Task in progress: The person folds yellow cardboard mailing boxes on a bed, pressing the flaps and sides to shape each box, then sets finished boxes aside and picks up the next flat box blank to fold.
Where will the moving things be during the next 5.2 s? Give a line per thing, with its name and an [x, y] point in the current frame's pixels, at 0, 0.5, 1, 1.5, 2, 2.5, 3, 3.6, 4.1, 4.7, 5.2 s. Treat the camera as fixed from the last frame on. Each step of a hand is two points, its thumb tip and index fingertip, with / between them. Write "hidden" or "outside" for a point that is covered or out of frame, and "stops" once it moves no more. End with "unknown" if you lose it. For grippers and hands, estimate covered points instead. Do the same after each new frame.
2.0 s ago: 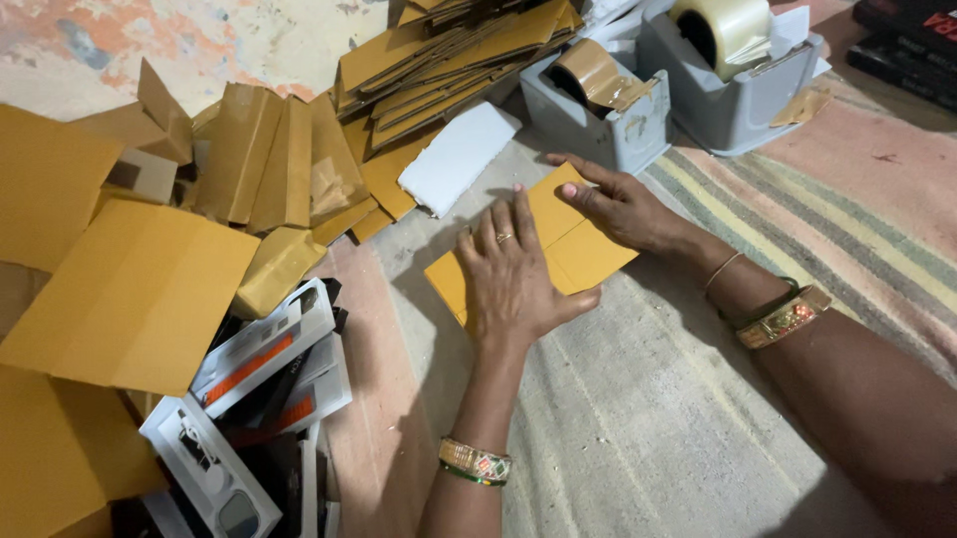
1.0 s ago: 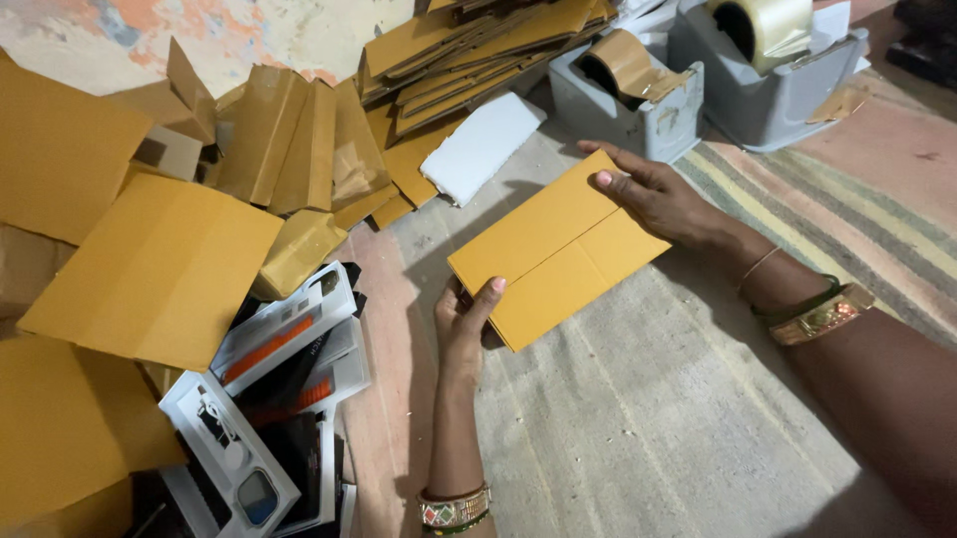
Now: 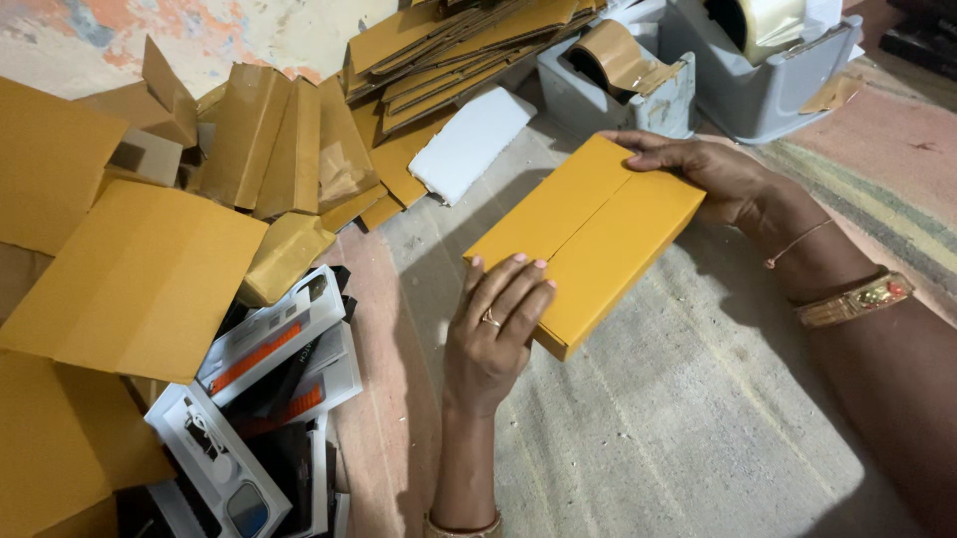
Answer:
yellow cardboard mailing box: [585, 242] [567, 227] [562, 238] [562, 238] [568, 233] [566, 239] stops
left hand: [534, 299]/[549, 279] [613, 339]/[525, 251] [688, 246]/[581, 149] [673, 237]/[580, 135] [602, 296]/[496, 214] [516, 290]/[487, 259] stops
right hand: [625, 160]/[600, 140] [611, 167]/[589, 132] [608, 157]/[584, 137] [604, 159]/[578, 140] [598, 162]/[576, 140] [609, 163]/[582, 136] [532, 271]/[513, 214] [563, 214]/[553, 157] [584, 188]/[578, 140] [522, 278]/[483, 251] [580, 185]/[560, 151]

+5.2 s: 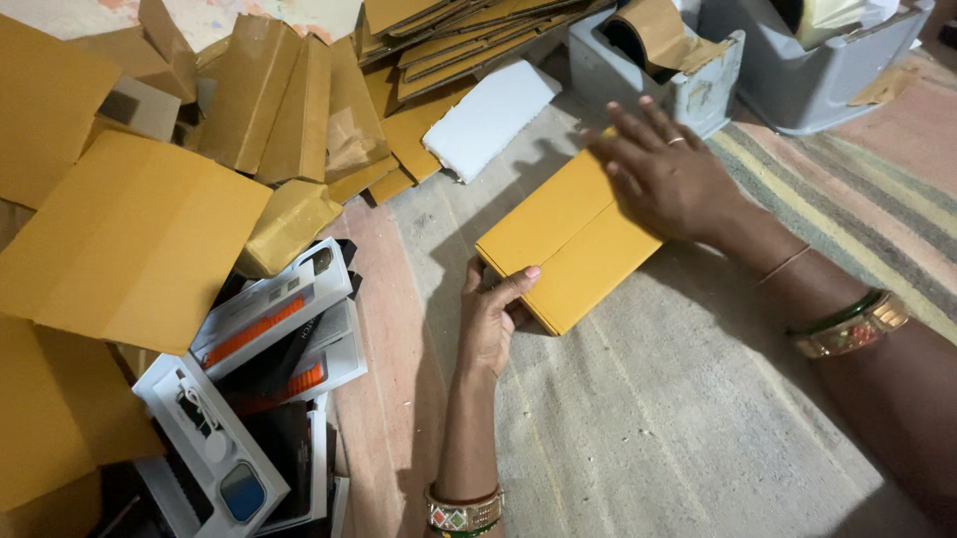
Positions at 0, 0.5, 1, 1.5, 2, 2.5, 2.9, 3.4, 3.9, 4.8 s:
yellow cardboard mailing box: [588, 230] [591, 228] [591, 228] [587, 229] [600, 199] [597, 204] [596, 206] [596, 201] [589, 206] [627, 230]
left hand: [533, 273]/[503, 244] [532, 273]/[506, 243] [532, 274]/[504, 243] [536, 274]/[505, 241] [575, 289]/[525, 235] [574, 286]/[530, 246] [573, 285]/[534, 248] [570, 286]/[521, 233] [570, 285]/[531, 248] [578, 295]/[610, 274]
right hand: [605, 169]/[586, 132] [572, 226]/[544, 181] [554, 254]/[509, 223] [614, 162]/[601, 130] [567, 230]/[543, 198] [592, 183]/[562, 165] [658, 120]/[632, 104] [534, 284]/[505, 256] [620, 152]/[599, 139] [676, 118]/[651, 149]

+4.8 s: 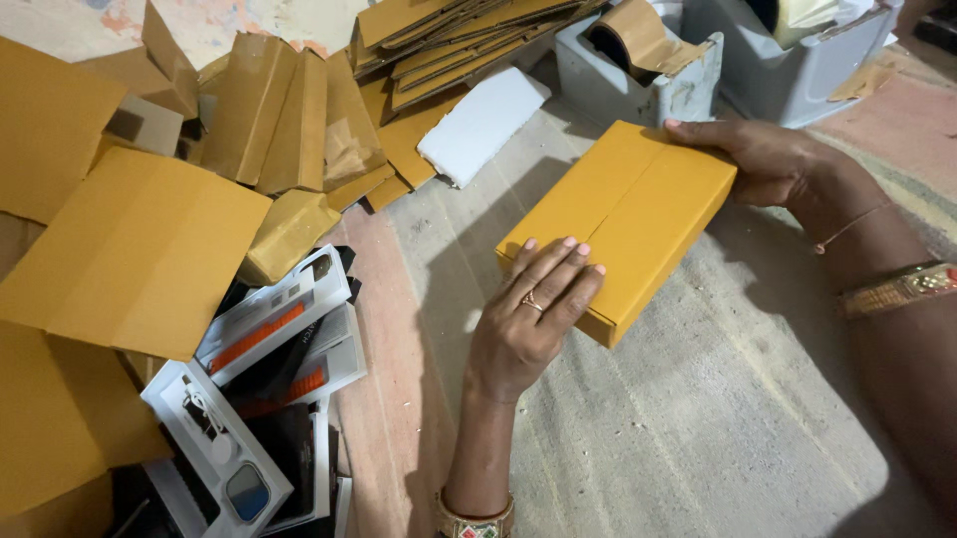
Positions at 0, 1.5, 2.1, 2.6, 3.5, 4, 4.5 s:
yellow cardboard mailing box: [618, 229] [590, 242] [599, 248] [576, 224] stops
left hand: [572, 294]/[601, 273] [706, 227]/[608, 131] [624, 310]/[537, 206] [537, 265]/[490, 239] [515, 262]/[513, 245] [516, 260]/[511, 244] [524, 261]/[462, 256]
right hand: [662, 118]/[640, 150] [628, 157]/[605, 147] [622, 160]/[602, 149] [632, 139]/[605, 120] [546, 240]/[511, 196] [609, 159]/[597, 117] [612, 138]/[592, 119]

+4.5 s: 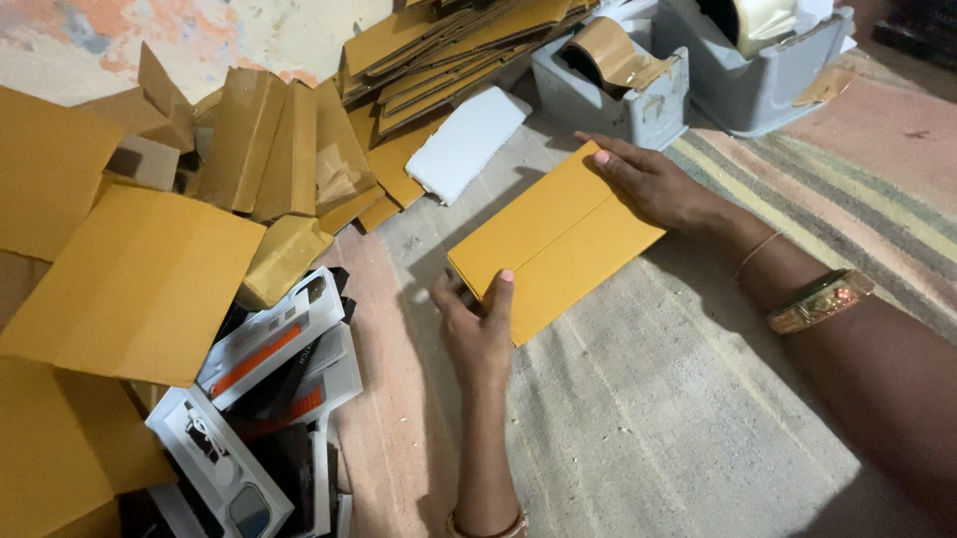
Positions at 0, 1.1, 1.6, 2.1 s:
left hand: [512, 273]/[453, 271] [604, 288]/[518, 189] [491, 273]/[445, 268] outside
right hand: [588, 152]/[571, 133] [575, 160]/[559, 147] [579, 156]/[556, 145] [592, 145]/[573, 151]

